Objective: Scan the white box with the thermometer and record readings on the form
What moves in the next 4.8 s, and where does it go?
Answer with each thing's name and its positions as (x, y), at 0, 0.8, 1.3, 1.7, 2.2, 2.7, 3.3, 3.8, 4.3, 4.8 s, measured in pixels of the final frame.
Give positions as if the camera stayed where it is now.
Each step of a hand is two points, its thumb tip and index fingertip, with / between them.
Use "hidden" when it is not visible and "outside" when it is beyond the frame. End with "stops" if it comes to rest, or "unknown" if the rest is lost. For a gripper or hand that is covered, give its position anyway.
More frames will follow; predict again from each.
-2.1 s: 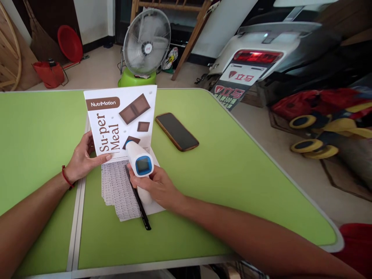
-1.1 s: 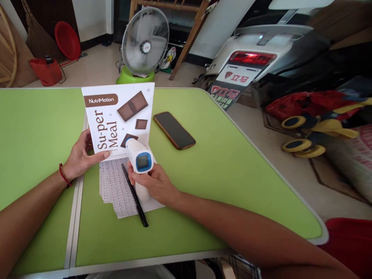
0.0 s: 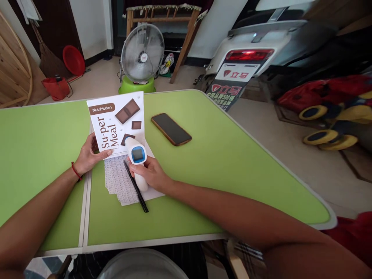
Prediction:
white NutriMotion Super Meal box: (117, 124) (118, 124) (118, 124) (120, 125) (118, 124) (119, 125) (119, 123) (115, 121) (113, 119) (110, 118)
white and blue infrared thermometer: (137, 158) (138, 159) (138, 159) (139, 160) (138, 160) (138, 161) (139, 159) (140, 156) (148, 147) (152, 149)
left hand: (113, 153)/(104, 136) (113, 153)/(105, 135) (113, 153)/(105, 136) (113, 154)/(105, 137) (113, 154)/(105, 136) (114, 154)/(105, 136) (114, 153)/(106, 136) (111, 151)/(101, 135) (109, 149)/(98, 129) (106, 147)/(95, 140)
right hand: (129, 167)/(130, 165) (129, 168)/(129, 166) (129, 168)/(129, 165) (129, 169)/(130, 168) (130, 168)/(130, 168) (129, 169)/(131, 169) (129, 168)/(129, 167) (134, 164)/(135, 164) (145, 155)/(148, 148) (128, 179)/(127, 171)

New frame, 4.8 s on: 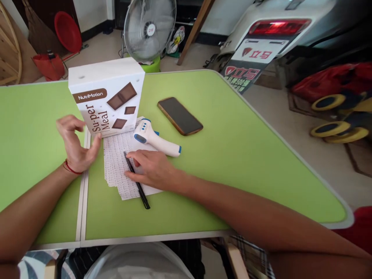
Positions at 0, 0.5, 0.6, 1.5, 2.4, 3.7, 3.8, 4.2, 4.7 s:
black pen: (137, 181) (131, 175) (133, 178) (157, 150) (155, 152) (157, 151) (158, 151) (156, 153) (157, 153)
left hand: (102, 134)/(89, 126) (115, 151)/(114, 150) (115, 152)/(115, 150) (120, 159)/(115, 149) stops
right hand: (127, 171)/(126, 161) (135, 166)/(131, 170) (137, 166)/(136, 172) (135, 154)/(133, 154) (134, 156)/(132, 157) (136, 155)/(135, 155) (136, 154)/(135, 155) (135, 158)/(133, 159) (135, 157)/(134, 159)

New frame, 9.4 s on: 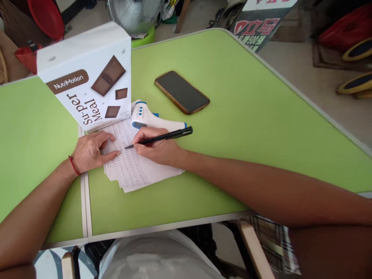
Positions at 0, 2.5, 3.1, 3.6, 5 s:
white NutriMotion Super Meal box: (89, 78) (89, 78) (89, 78) (94, 89) (108, 95)
white and blue infrared thermometer: (155, 122) (155, 122) (155, 122) (150, 123) (140, 135)
black pen: (159, 138) (144, 162) stops
left hand: (118, 151)/(113, 142) (122, 154)/(117, 145) (114, 145)/(112, 138) (97, 125)/(71, 99) (105, 131)/(97, 113)

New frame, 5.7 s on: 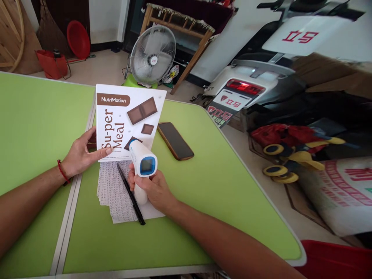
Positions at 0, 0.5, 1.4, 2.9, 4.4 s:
white NutriMotion Super Meal box: (127, 121) (125, 121) (125, 121) (126, 121) (110, 106)
white and blue infrared thermometer: (142, 167) (142, 166) (143, 166) (144, 166) (150, 155)
left hand: (114, 150)/(109, 132) (113, 150)/(108, 131) (113, 150)/(108, 130) (113, 150)/(108, 131) (104, 139)/(92, 120)
right hand: (130, 178)/(132, 176) (130, 177)/(132, 175) (130, 178)/(129, 172) (127, 180)/(130, 177) (143, 162)/(142, 151)

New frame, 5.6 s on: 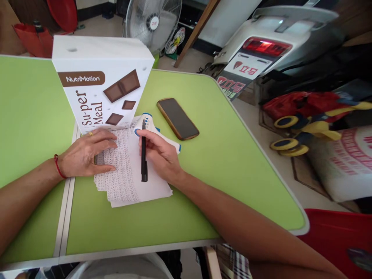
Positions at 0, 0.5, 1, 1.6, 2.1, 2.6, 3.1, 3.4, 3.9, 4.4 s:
black pen: (144, 152) (162, 157) (157, 167) (159, 166) (161, 166) (161, 167) (158, 169) (160, 168) stops
right hand: (143, 147)/(135, 137) (144, 143)/(132, 145) (131, 160)/(123, 163) (132, 159)/(124, 162) (134, 160)/(125, 162) (134, 159)/(125, 162) (133, 163)/(124, 166) (134, 165)/(125, 168) stops

